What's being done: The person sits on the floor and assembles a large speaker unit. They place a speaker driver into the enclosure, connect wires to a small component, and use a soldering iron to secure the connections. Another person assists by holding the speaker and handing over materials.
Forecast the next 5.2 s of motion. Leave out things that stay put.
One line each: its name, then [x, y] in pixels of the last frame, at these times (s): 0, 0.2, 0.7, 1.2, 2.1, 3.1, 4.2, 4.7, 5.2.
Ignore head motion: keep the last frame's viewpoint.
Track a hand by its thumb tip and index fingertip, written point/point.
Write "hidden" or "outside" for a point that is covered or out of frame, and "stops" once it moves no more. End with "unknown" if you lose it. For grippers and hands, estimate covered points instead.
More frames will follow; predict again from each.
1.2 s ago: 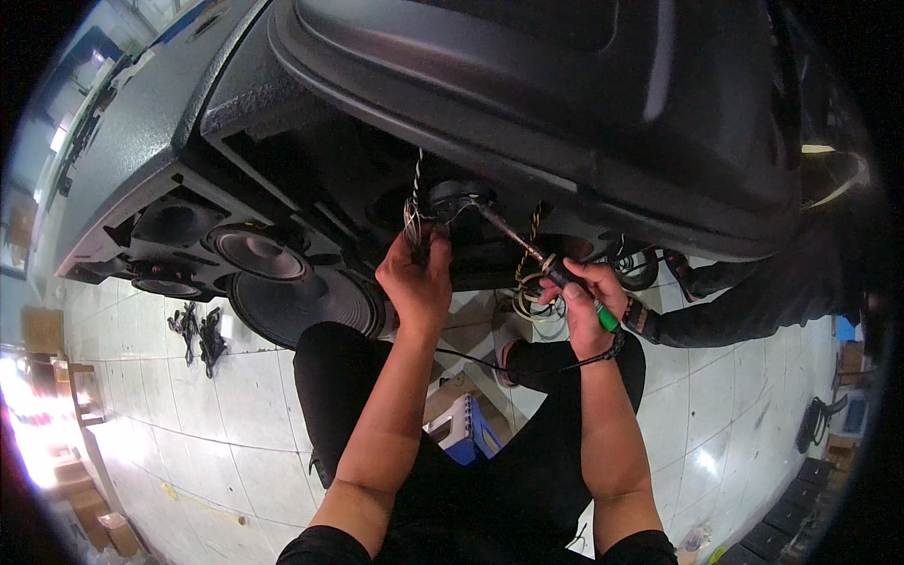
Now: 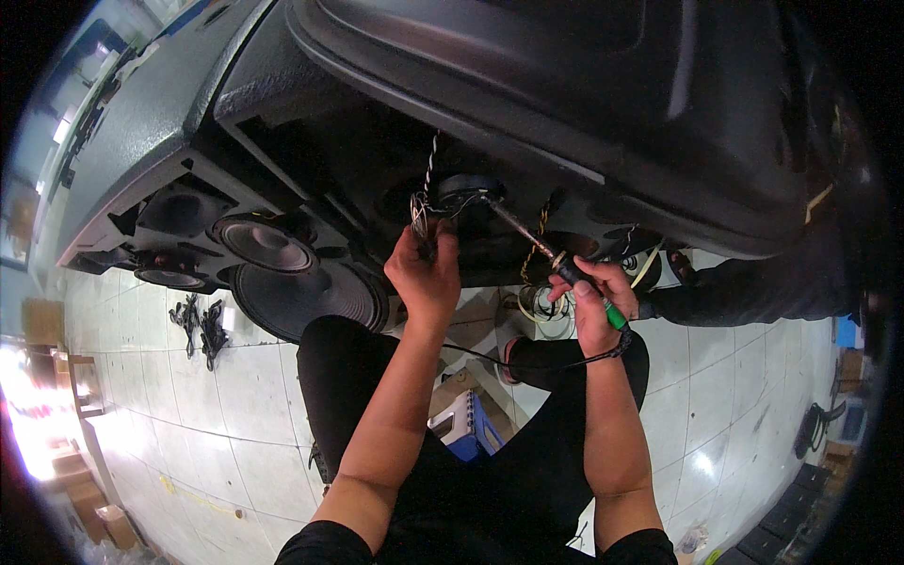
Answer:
soldering iron with green and black handle: [559, 263] [560, 262] [559, 261] [565, 263] [587, 302] [604, 303] [585, 311] [584, 333] [627, 328]
coil of silver solder wire: [421, 220] [422, 219] [422, 219] [420, 220] [390, 227] [305, 325] [198, 59] [79, 171] [79, 171]
left hand: [443, 230]/[438, 231] [443, 227]/[439, 228] [444, 228]/[440, 230] [443, 226]/[440, 229] [419, 219]/[424, 220] [343, 314]/[341, 309] [188, 76]/[166, 71] [347, 312]/[362, 299] [438, 223]/[492, 206]
right hand: [580, 287]/[575, 261] [580, 286]/[577, 261] [580, 286]/[577, 261] [583, 290]/[582, 263] [615, 347]/[615, 307] [634, 336]/[635, 304] [607, 343]/[608, 311] [614, 370]/[615, 332] [648, 370]/[650, 332]

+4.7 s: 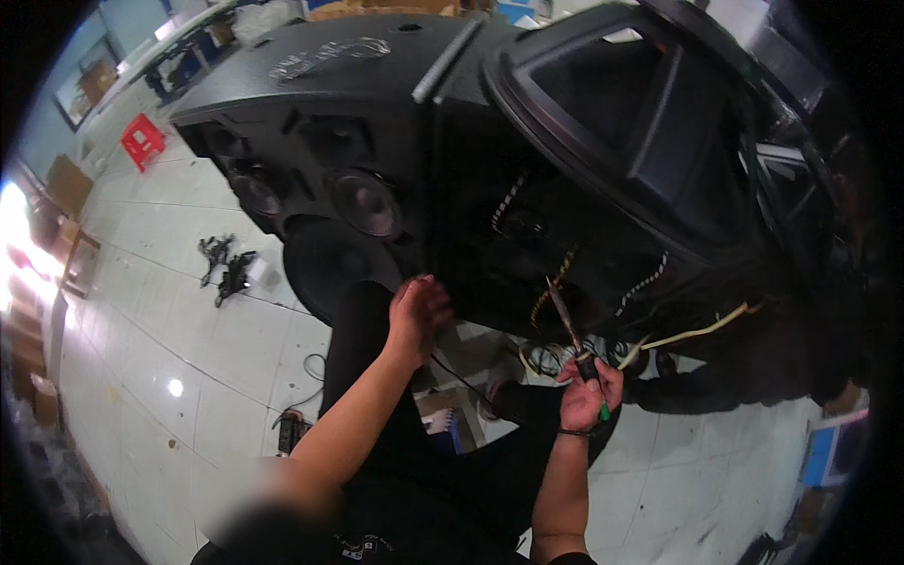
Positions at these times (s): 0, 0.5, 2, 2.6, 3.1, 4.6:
soldering iron with green and black handle: [581, 353] [613, 362] [621, 350] [620, 356] [616, 349] [616, 356]
black horn tweeter driver: [521, 227] [526, 240] [483, 249] [482, 246] [477, 246] [508, 232]
left hand: [422, 272]/[431, 272] [504, 244]/[541, 251] [474, 254]/[501, 264] [461, 251]/[508, 262] [508, 284]/[455, 251] [527, 265]/[478, 239]
right hand: [596, 386]/[603, 360] [622, 394]/[629, 370] [634, 387]/[635, 362] [633, 387]/[632, 361] [629, 383]/[626, 357] [629, 389]/[631, 367]

